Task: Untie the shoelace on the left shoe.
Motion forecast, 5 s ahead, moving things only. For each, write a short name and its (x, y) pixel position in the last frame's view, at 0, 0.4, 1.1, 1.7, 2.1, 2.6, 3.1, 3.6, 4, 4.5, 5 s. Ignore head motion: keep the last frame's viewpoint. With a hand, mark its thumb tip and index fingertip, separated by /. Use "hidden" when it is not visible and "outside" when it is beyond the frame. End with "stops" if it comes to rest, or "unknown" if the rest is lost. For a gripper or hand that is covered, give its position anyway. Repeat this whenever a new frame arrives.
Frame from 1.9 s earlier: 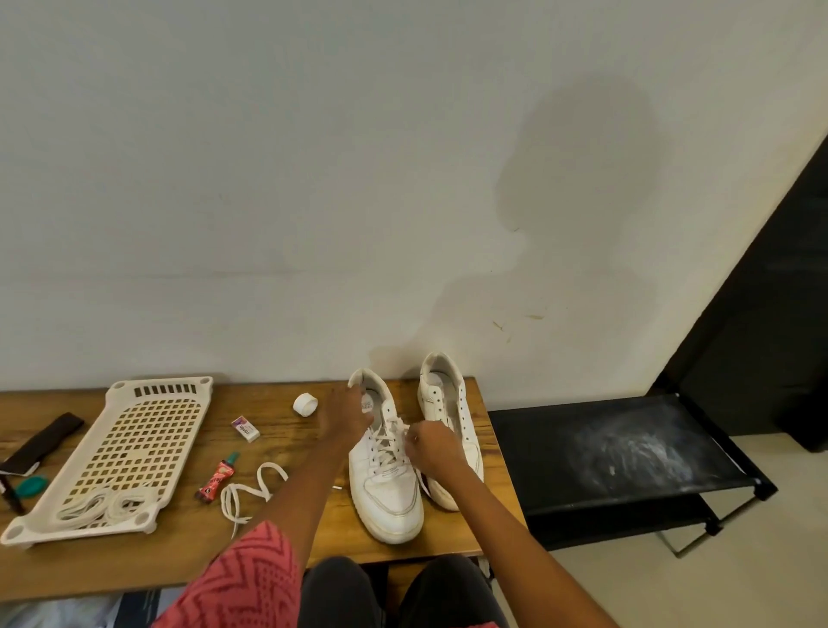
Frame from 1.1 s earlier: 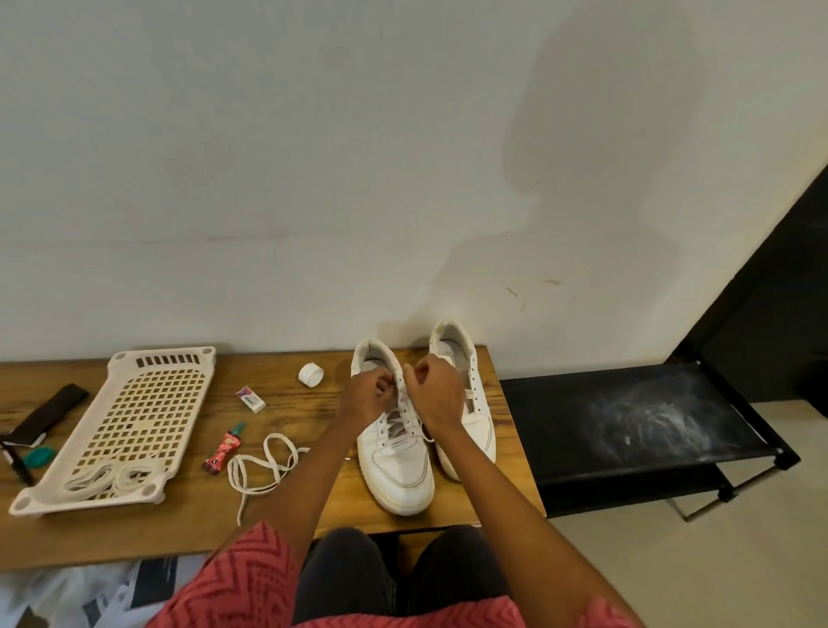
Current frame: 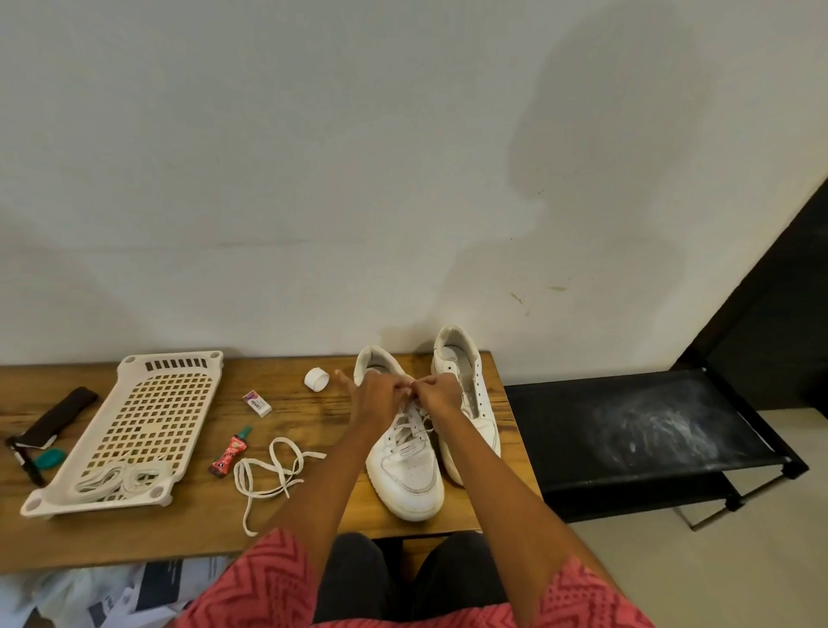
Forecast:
white shoelace: (408, 425) (389, 413) (381, 413) (390, 418) (387, 417) (393, 421) (414, 407) (402, 421) (411, 412) (404, 426) (406, 429)
left hand: (406, 382)/(411, 383) (335, 367)/(331, 365) (326, 382)/(304, 379) (374, 392)/(369, 376) (379, 388)/(383, 377) (376, 394)/(380, 380) (380, 395)/(384, 380) (375, 396)/(381, 381) (378, 396)/(381, 380) (392, 384)/(395, 378) (401, 395)/(403, 391)
right hand: (413, 385)/(410, 391) (420, 380)/(419, 385) (418, 382)/(416, 388) (421, 377)/(418, 388) (387, 398)/(388, 387) (401, 389)/(398, 372) (461, 366)/(464, 348) (413, 385)/(403, 376) (464, 366)/(457, 358) (425, 398)/(419, 396) (412, 372)/(420, 379)

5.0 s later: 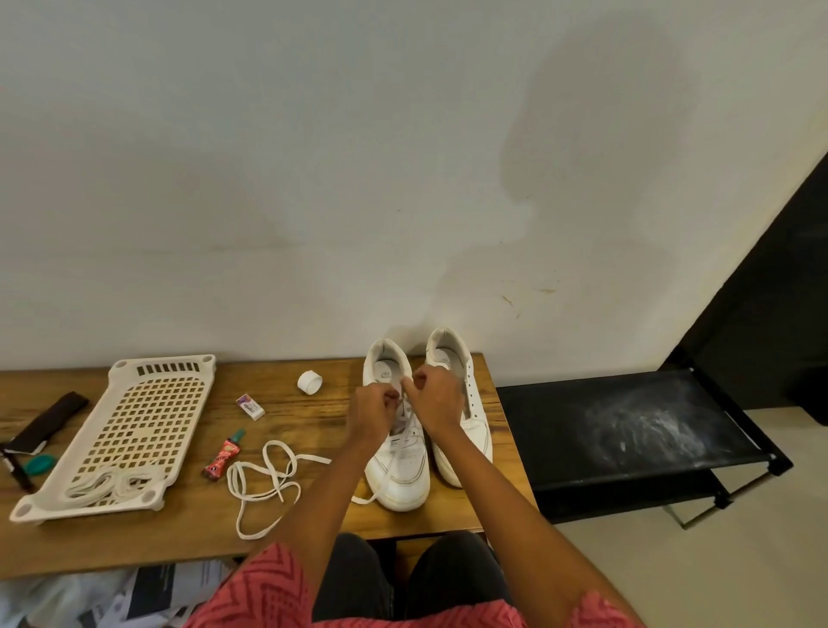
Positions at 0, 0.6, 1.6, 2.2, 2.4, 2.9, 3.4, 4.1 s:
white shoelace: (400, 430) (398, 418) (402, 423) (371, 423) (385, 429) (389, 434) (406, 421) (409, 417)
left hand: (395, 397)/(396, 392) (373, 414)/(362, 394) (398, 388)/(401, 366) (307, 406)/(297, 391) (340, 396)/(324, 379) (377, 398)/(373, 406) stops
right hand: (405, 373)/(413, 380) (416, 386)/(415, 401) (417, 382)/(416, 398) (418, 384)/(416, 395) (415, 383)/(415, 392) (387, 396)/(387, 382) (438, 409)/(442, 396) (469, 366)/(472, 354)

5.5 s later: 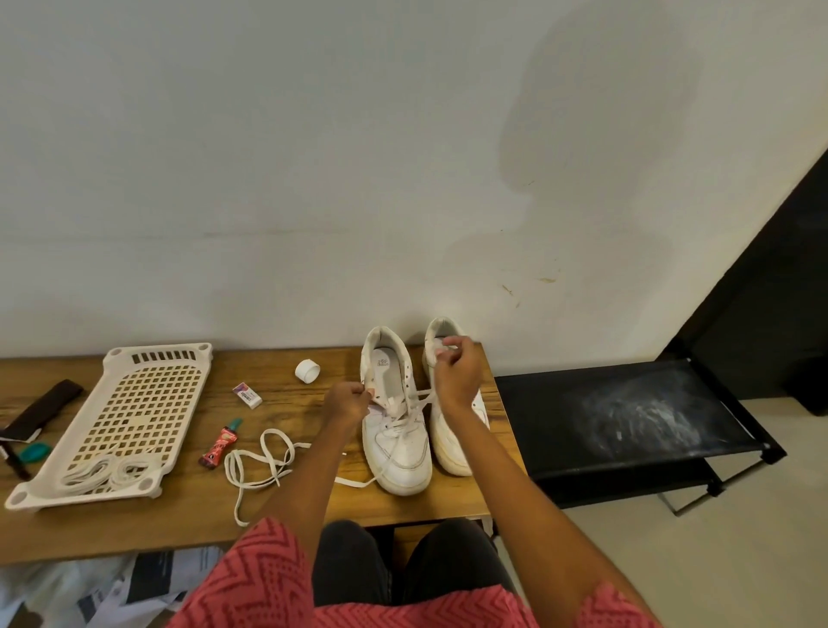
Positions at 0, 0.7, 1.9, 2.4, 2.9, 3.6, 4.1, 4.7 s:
white shoelace: (402, 413) (378, 427) (397, 425) (381, 424) (397, 422) (389, 413) (365, 417) (395, 419)
left hand: (370, 389)/(370, 395) (350, 405)/(358, 412) (401, 395)/(399, 389) (360, 418)/(355, 411) (407, 399)/(401, 392) (388, 381)/(383, 360) (303, 412)/(286, 409) (393, 385)/(373, 371)
right hand: (449, 348)/(446, 341) (377, 341)/(373, 342) (397, 376)/(413, 388) (409, 378)/(413, 387) (408, 382)/(413, 391) (410, 380)/(414, 388) (411, 381)/(413, 389) (410, 378)/(413, 380)

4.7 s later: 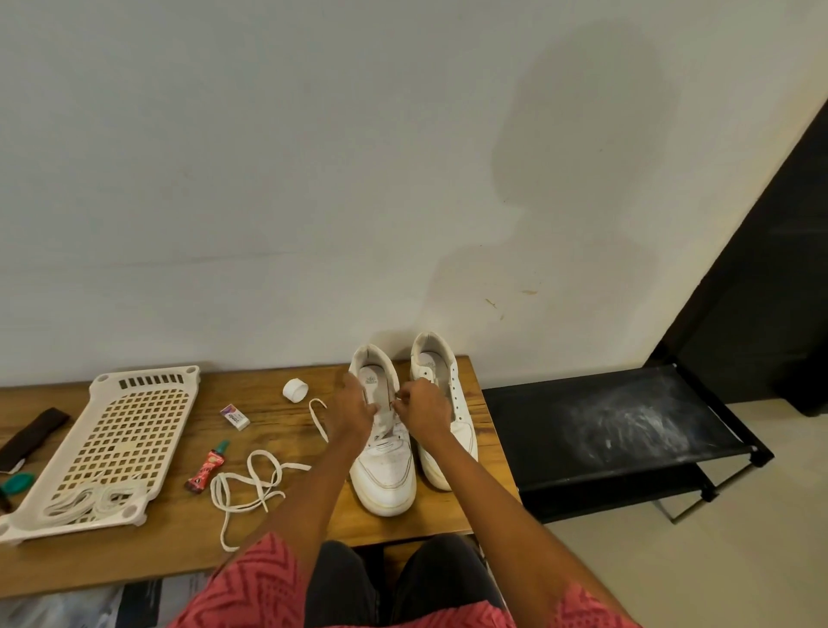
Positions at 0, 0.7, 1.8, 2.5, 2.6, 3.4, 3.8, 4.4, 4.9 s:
white shoelace: (382, 435) (385, 447) (392, 434) (394, 439) (393, 438) (381, 433) (393, 437) (377, 431) (357, 432)
left hand: (378, 401)/(359, 388) (363, 412)/(351, 403) (382, 417)/(381, 397) (383, 417)/(386, 391) (383, 420)/(385, 390) (355, 419)/(347, 397) (384, 419)/(386, 402) (376, 411)/(362, 388) (313, 429)/(297, 417)
right hand: (395, 394)/(399, 395) (423, 447)/(434, 449) (398, 405)/(398, 412) (397, 405)/(400, 406) (397, 404)/(400, 406) (399, 407)/(398, 411) (399, 405)/(399, 406) (399, 407)/(399, 412) (400, 408)/(398, 413)

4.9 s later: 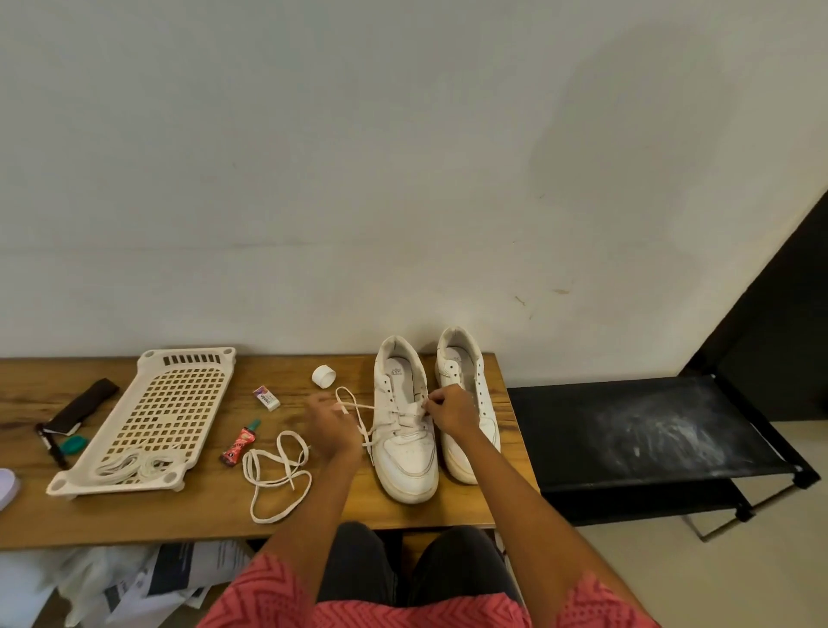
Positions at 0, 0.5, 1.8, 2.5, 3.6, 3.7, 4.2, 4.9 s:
white shoelace: (382, 420) (400, 431) (396, 431) (395, 432) (395, 428) (401, 428) (411, 429) (413, 435)
left hand: (340, 414)/(325, 401) (406, 394)/(384, 393) (385, 410)/(384, 418) (386, 408)/(386, 420) (384, 411)/(384, 417) (384, 412)/(383, 416) (392, 405)/(384, 416) (396, 420)/(404, 409)
right hand: (425, 399)/(422, 404) (424, 399)/(424, 404) (396, 406)/(403, 387) (389, 397)/(394, 375) (404, 406)/(394, 381) (418, 393)/(411, 372) (448, 421)/(453, 425) (415, 435)/(426, 395)

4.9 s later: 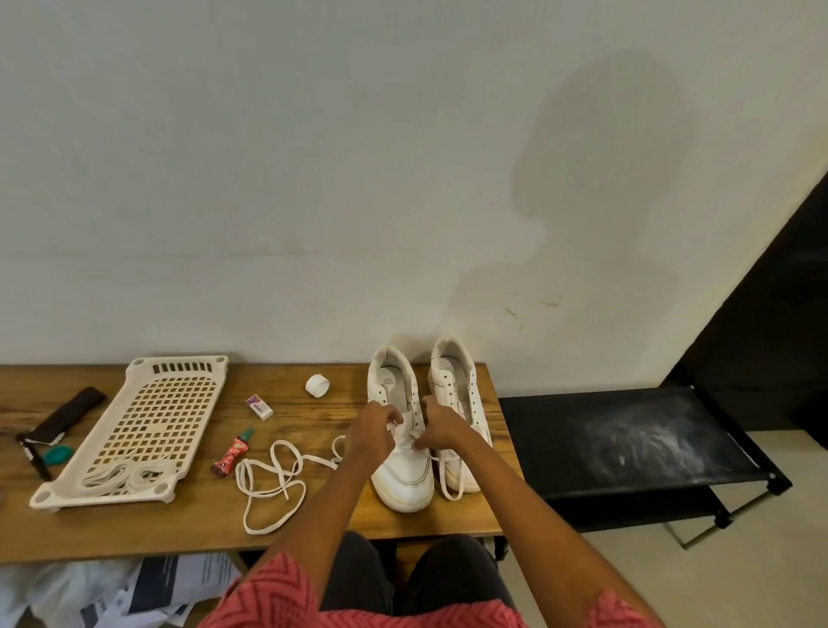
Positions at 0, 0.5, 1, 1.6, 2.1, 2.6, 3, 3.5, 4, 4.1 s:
white shoelace: (408, 444) (410, 446) (416, 447) (352, 440) (346, 450) (362, 445) (348, 452) (380, 441) (353, 460) (353, 459)
left hand: (391, 429)/(399, 418) (400, 423)/(400, 437) (416, 415)/(408, 415) (301, 409)/(300, 402) (416, 434)/(414, 429) (363, 450)/(375, 442) (423, 442)/(411, 426) (360, 443)/(365, 449) (419, 427)/(415, 425) (412, 430)/(410, 428)
right hand: (410, 444)/(420, 405) (408, 399)/(404, 376) (413, 418)/(417, 404) (414, 423)/(417, 406) (416, 423)/(415, 411) (418, 420)/(416, 411) (418, 418)/(416, 419) stops

